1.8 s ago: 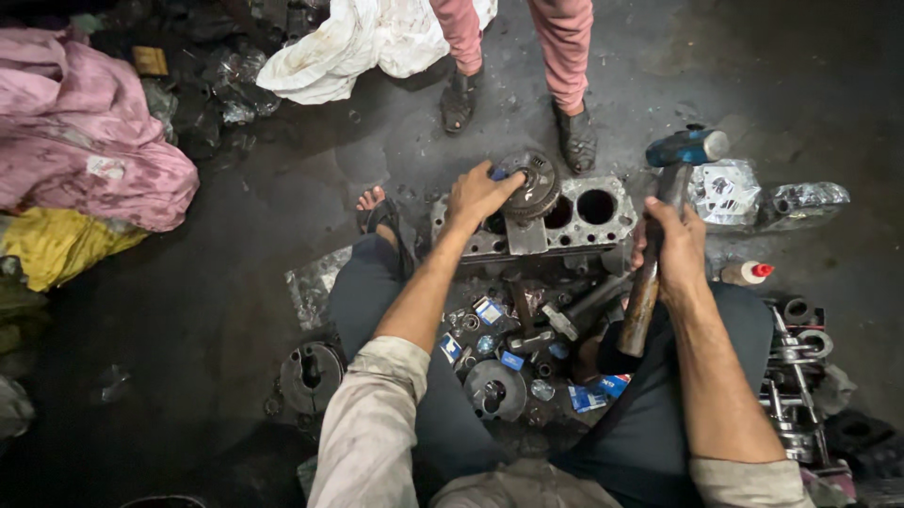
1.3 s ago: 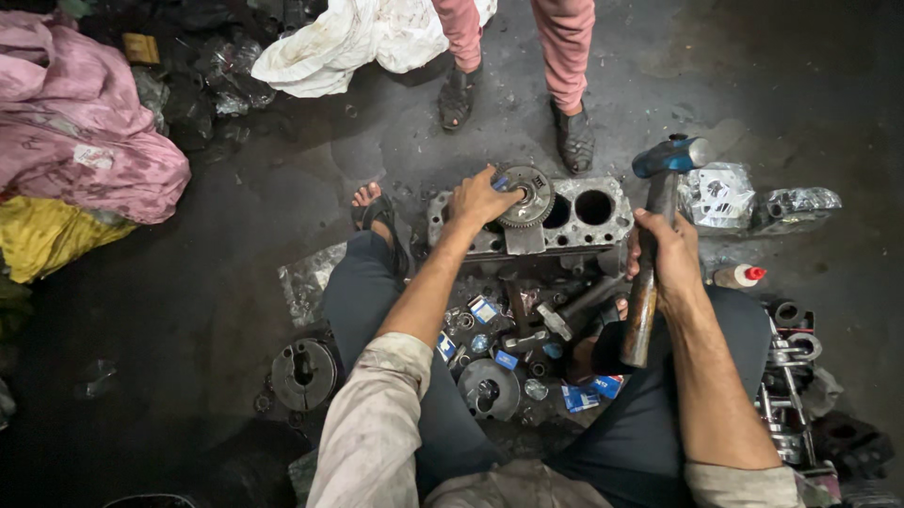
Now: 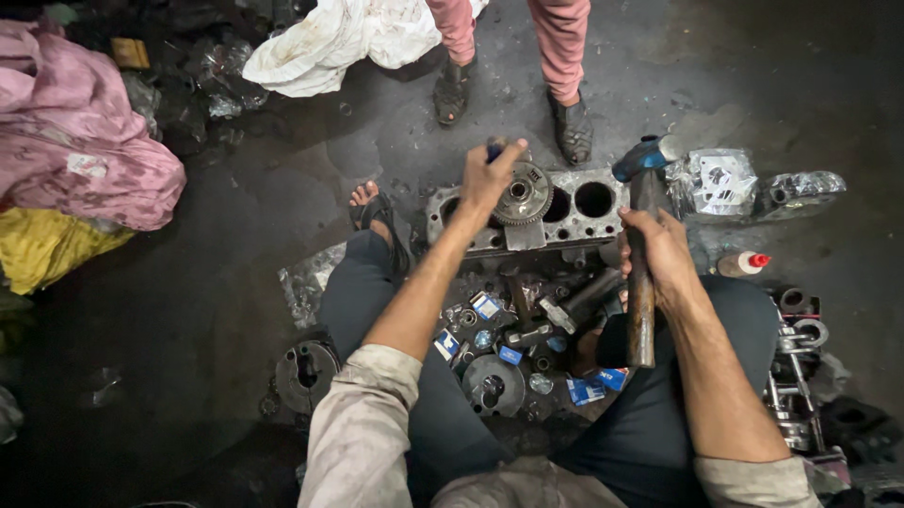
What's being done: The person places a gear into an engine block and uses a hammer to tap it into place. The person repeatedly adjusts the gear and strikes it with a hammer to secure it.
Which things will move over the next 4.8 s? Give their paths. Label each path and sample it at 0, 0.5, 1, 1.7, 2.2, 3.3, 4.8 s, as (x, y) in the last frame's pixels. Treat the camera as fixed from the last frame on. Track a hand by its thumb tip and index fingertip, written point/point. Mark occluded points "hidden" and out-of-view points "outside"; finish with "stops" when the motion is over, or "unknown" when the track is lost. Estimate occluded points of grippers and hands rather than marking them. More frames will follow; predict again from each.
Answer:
blue-headed hammer with wooden handle: (644, 240) (636, 246) (853, 253) (666, 190) (729, 201) (598, 259) (635, 230)
thin metal punch with blue grip: (494, 161) (522, 181) (551, 201) (540, 196) (542, 195) (541, 198) (548, 201)
left hand: (523, 143)/(512, 164) (549, 173)/(544, 190) (577, 203)/(562, 210) (564, 197)/(548, 203) (567, 200)/(550, 207) (564, 200)/(551, 208) (571, 206)/(556, 212)
right hand: (627, 213)/(629, 226) (616, 219)/(621, 230) (842, 280)/(763, 232) (623, 204)/(617, 218) (671, 235)/(646, 215) (583, 234)/(579, 249) (617, 241)/(601, 230)

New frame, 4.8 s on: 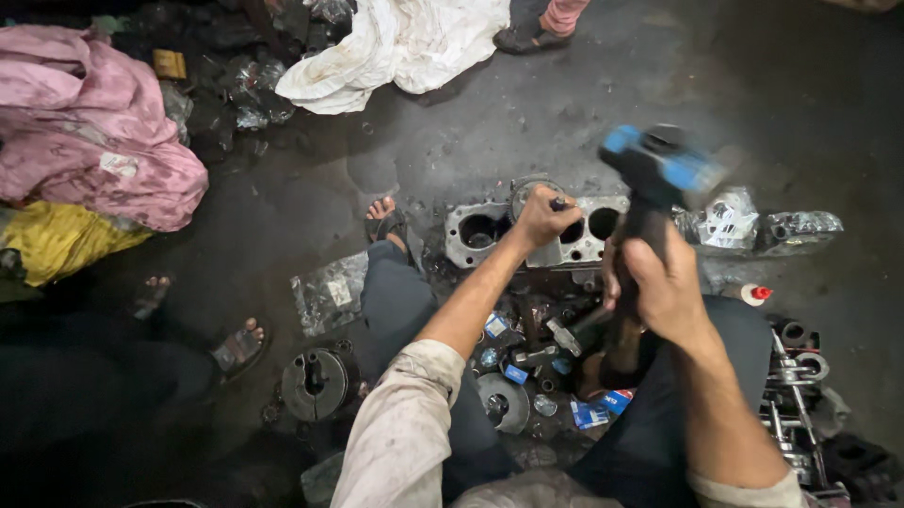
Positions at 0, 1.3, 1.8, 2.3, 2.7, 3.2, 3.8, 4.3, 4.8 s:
blue-headed hammer with wooden handle: (643, 233) (797, 252) (649, 240) (656, 253) (623, 273) (602, 243) (581, 281) (611, 292) (590, 290)
round toothed metal gear: (537, 209) (537, 209) (537, 209) (537, 209) (537, 209) (537, 209) (537, 209) (519, 221) (530, 218)
thin metal punch with blue grip: (554, 207) (550, 209) (549, 210) (534, 203) (532, 203) (524, 201) (521, 204) (473, 225) (457, 232)
left hand: (577, 212)/(561, 218) (572, 218)/(563, 219) (569, 213)/(561, 218) (556, 208)/(548, 215) (555, 204)/(547, 212) (546, 193)/(544, 209) (545, 192)/(542, 199) (510, 222)/(490, 204) (522, 221)/(489, 214)
right hand: (625, 244)/(609, 233) (724, 261)/(712, 232) (635, 224)/(631, 234) (635, 253)/(639, 252) (612, 271)/(606, 261) (579, 227)/(586, 224) (567, 242)/(577, 243) (610, 241)/(608, 252) (577, 253)/(577, 268)

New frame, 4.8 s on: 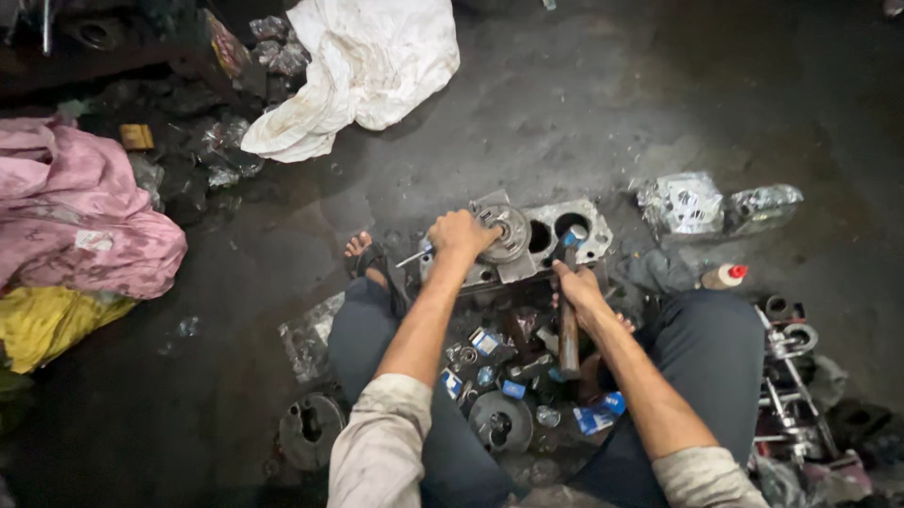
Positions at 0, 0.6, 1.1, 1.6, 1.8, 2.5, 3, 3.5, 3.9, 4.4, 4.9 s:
blue-headed hammer with wooden handle: (569, 299) (569, 299) (568, 295) (573, 298) (571, 297) (571, 298) (572, 297) (574, 304) (572, 303) (589, 280) (644, 209)
round toothed metal gear: (501, 233) (511, 216) (507, 224) (508, 213) (507, 222) (504, 215) (488, 238) stops
thin metal punch with blue grip: (435, 248) (446, 241) (467, 224) (463, 220) (461, 232) (450, 235) (493, 187) (509, 203) (515, 207) (521, 223) (523, 223)
left hand: (498, 234)/(467, 229) (513, 214)/(483, 224) (512, 226)/(486, 207) (519, 211)/(490, 202) (517, 223)/(490, 209) (515, 223)/(483, 214) (515, 181)/(501, 189) (532, 195)/(527, 211) (541, 203)/(533, 215) (547, 230)/(532, 236) (548, 227)/(539, 233)
right hand: (554, 263)/(555, 277) (556, 266)/(562, 274) (553, 267)/(559, 272) (559, 270)/(562, 276) (558, 271)/(561, 276) (557, 272)/(566, 274) (556, 273)/(565, 275) (558, 277)/(568, 278) (556, 275)/(566, 275) (576, 249)/(580, 246) (588, 234)/(597, 225)

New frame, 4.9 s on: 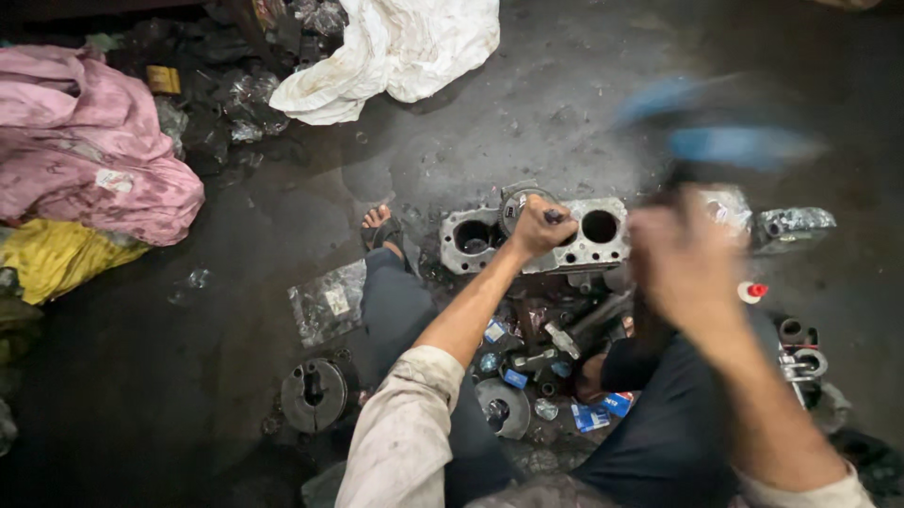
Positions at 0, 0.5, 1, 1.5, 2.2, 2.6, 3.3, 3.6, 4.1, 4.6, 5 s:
blue-headed hammer with wooden handle: (685, 205) (642, 240) (578, 283) (577, 287) (580, 297) (587, 293) (587, 295) (600, 288) (599, 280) (599, 286) (604, 286)
round toothed metal gear: (528, 213) (528, 213) (528, 213) (528, 213) (528, 213) (528, 213) (528, 213) (528, 213) (528, 213) (513, 242) (513, 244)
thin metal punch with blue grip: (548, 219) (533, 211) (533, 224) (530, 232) (530, 234) (531, 235) (527, 238) (523, 233) (516, 230) (495, 221) (475, 230)
left hand: (573, 223)/(563, 229) (556, 219)/(539, 222) (556, 228)/(548, 228) (550, 233)/(543, 237) (558, 238)/(559, 230) (553, 242)/(540, 248) (548, 242)/(543, 245) (545, 244)/(544, 245) (551, 231)/(528, 241) (511, 235)/(509, 201) (512, 239)/(480, 227)
right hand: (625, 228)/(633, 220) (618, 236)/(613, 231) (557, 260)/(563, 248) (552, 265)/(555, 257) (551, 269)/(553, 251) (560, 271)/(561, 257) (571, 257)/(573, 248) (581, 249)/(582, 246) (577, 245)/(581, 236) (581, 246)/(586, 241) (585, 247)/(592, 241)

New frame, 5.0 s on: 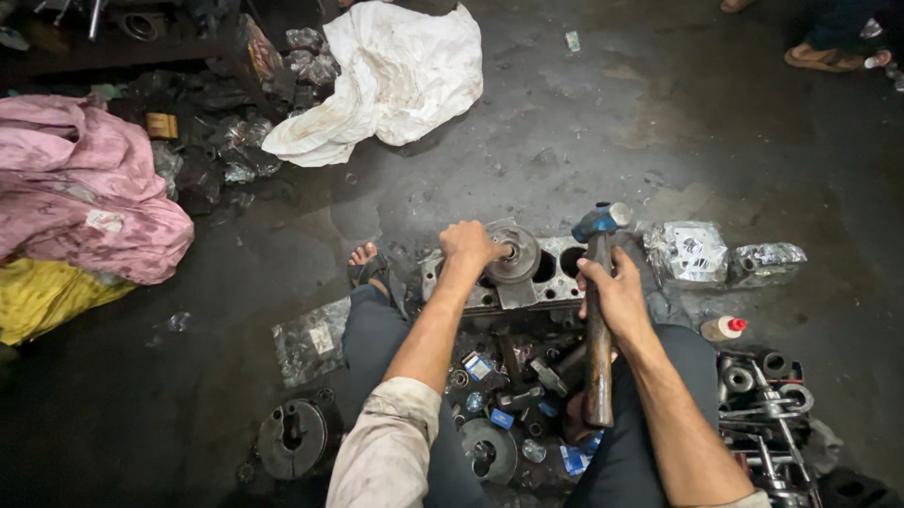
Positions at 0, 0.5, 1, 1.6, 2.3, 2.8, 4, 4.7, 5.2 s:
blue-headed hammer with wooden handle: (599, 302) (593, 304) (599, 300) (604, 304) (602, 299) (600, 301) (596, 302) (590, 303) (763, 268)
thin metal punch with blue grip: (473, 243) (477, 247) (475, 249) (469, 254) (478, 244) (480, 241) (493, 218) (509, 232) (523, 245)
left hand: (509, 253)/(478, 240) (517, 251)/(497, 225) (526, 240)/(498, 234) (513, 240)/(486, 233) (512, 241)/(483, 223) (512, 243)/(486, 227) (514, 214)/(516, 230) (529, 232)/(518, 242) (546, 245)/(526, 253)
right hand: (581, 262)/(589, 257) (576, 262)/(583, 258) (578, 262)/(582, 259) (582, 262)/(583, 259) (580, 259)/(581, 259) (580, 261)/(581, 262) (573, 263)/(572, 270) (567, 268)/(569, 263) (706, 285)/(686, 242)

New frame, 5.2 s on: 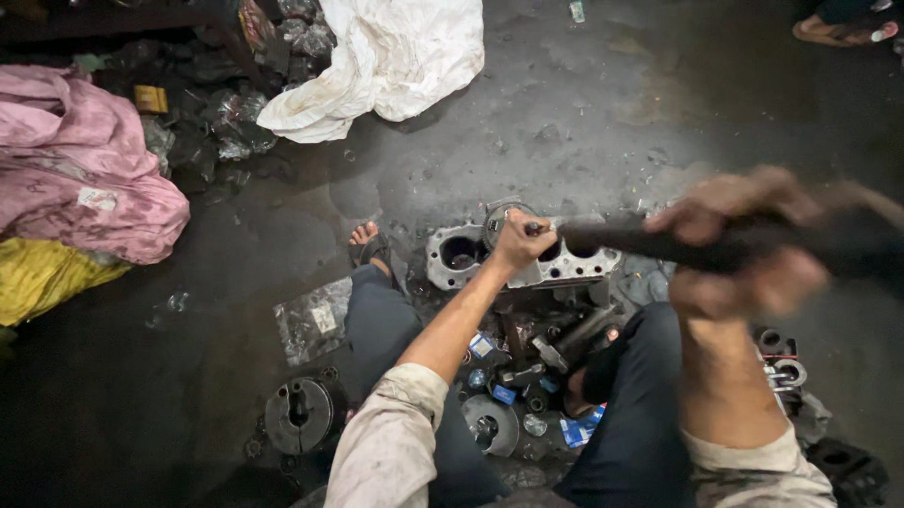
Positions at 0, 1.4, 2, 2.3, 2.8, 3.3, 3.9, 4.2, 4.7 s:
blue-headed hammer with wooden handle: (791, 247) (610, 286) (616, 288) (612, 290) (608, 291) (606, 291) (609, 296) stops
thin metal punch with blue grip: (530, 230) (497, 228) (475, 223) (470, 226) (467, 225) (469, 220) (498, 216) (504, 217) (515, 223)
left hand: (553, 230)/(533, 239) (533, 237)/(498, 223) (512, 222)/(486, 199) (510, 233)/(489, 205) (508, 229)/(490, 204) (511, 221)/(491, 197) (521, 213)/(508, 228) (527, 216)/(508, 230) (539, 224)/(523, 236)
right hand: (733, 265)/(709, 222) (605, 238)/(605, 244) (599, 244)/(607, 249) (594, 247)/(602, 255) (589, 249)/(597, 256) (581, 252)/(589, 254) stops

